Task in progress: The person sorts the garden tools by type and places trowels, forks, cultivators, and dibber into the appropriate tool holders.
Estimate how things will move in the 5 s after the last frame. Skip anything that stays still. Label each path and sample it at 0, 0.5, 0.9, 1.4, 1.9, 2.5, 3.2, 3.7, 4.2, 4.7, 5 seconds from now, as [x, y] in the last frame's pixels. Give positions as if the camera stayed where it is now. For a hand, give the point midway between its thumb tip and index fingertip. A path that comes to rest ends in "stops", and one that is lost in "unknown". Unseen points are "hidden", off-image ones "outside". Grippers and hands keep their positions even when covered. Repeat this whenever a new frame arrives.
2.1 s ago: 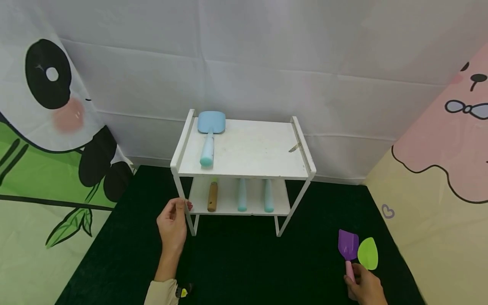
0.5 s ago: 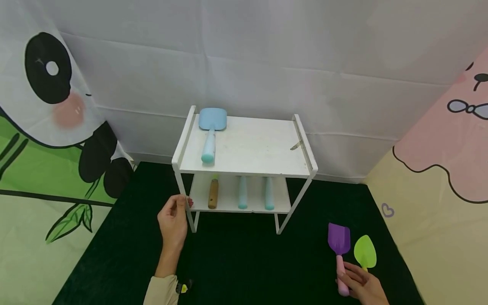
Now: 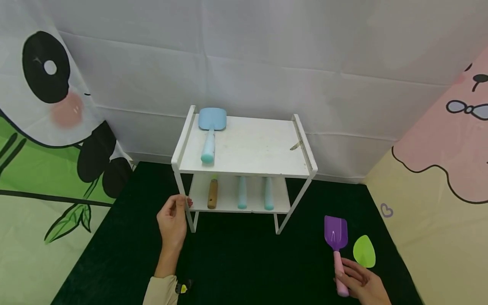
purple shovel with pink handle: [336, 248] [335, 242] [331, 240] [326, 237] [317, 232] [305, 222] [289, 200] [276, 185] [265, 175] [259, 167] [257, 161]
right hand: [331, 263] [331, 259] [329, 257] [325, 257] [317, 254] [308, 246] [294, 223] [280, 210] [269, 196] [262, 182] [258, 173]

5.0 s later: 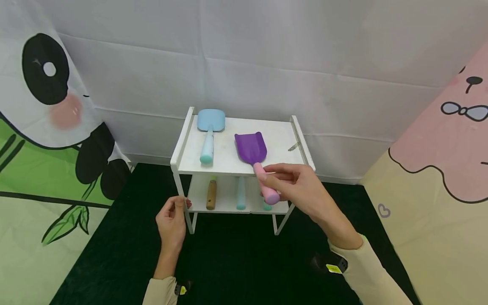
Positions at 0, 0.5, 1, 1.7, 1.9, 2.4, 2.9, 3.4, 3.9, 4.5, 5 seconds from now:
purple shovel with pink handle: [255, 162] [250, 151] [246, 142] [244, 138] stops
right hand: [256, 174] [247, 159] [241, 150] [235, 146] [234, 145] [235, 144] [237, 144] [248, 152] [256, 169] [270, 188] [277, 201]

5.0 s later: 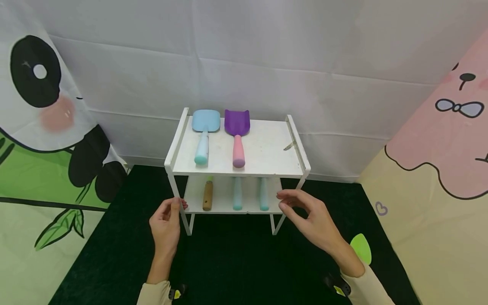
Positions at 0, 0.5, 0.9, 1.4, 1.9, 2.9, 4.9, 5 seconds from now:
green trowel with yellow handle: [363, 256] [363, 256] [363, 256] [363, 256] [363, 256] [363, 256] [357, 268] [357, 266]
right hand: [273, 201] [281, 214] [288, 221] [297, 229] [310, 236] [336, 257] [347, 278] [346, 276]

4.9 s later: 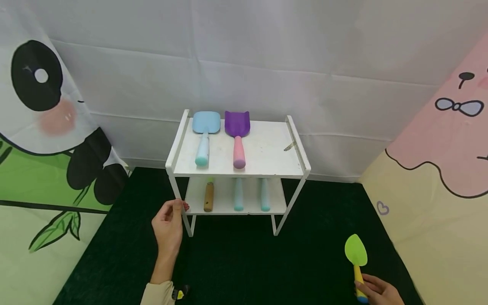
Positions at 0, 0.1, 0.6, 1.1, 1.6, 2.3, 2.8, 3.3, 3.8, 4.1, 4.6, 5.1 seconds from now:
green trowel with yellow handle: [357, 266] [356, 264] [353, 256] [349, 250] [343, 247] [328, 246] [317, 242] [307, 229] [296, 216] [292, 204] [282, 187] [279, 173]
right hand: [349, 278] [348, 277] [346, 270] [343, 266] [340, 268] [329, 269] [319, 264] [311, 254] [303, 241] [301, 228] [293, 210] [289, 192]

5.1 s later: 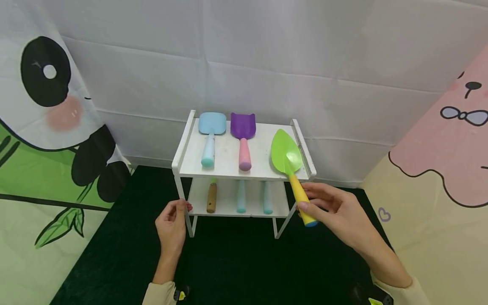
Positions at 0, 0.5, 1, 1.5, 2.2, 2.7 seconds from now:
green trowel with yellow handle: [291, 175] [289, 162] [283, 159] [282, 150] [277, 143] [277, 142]
right hand: [294, 195] [292, 178] [287, 168] [282, 158] [273, 150] [269, 148]

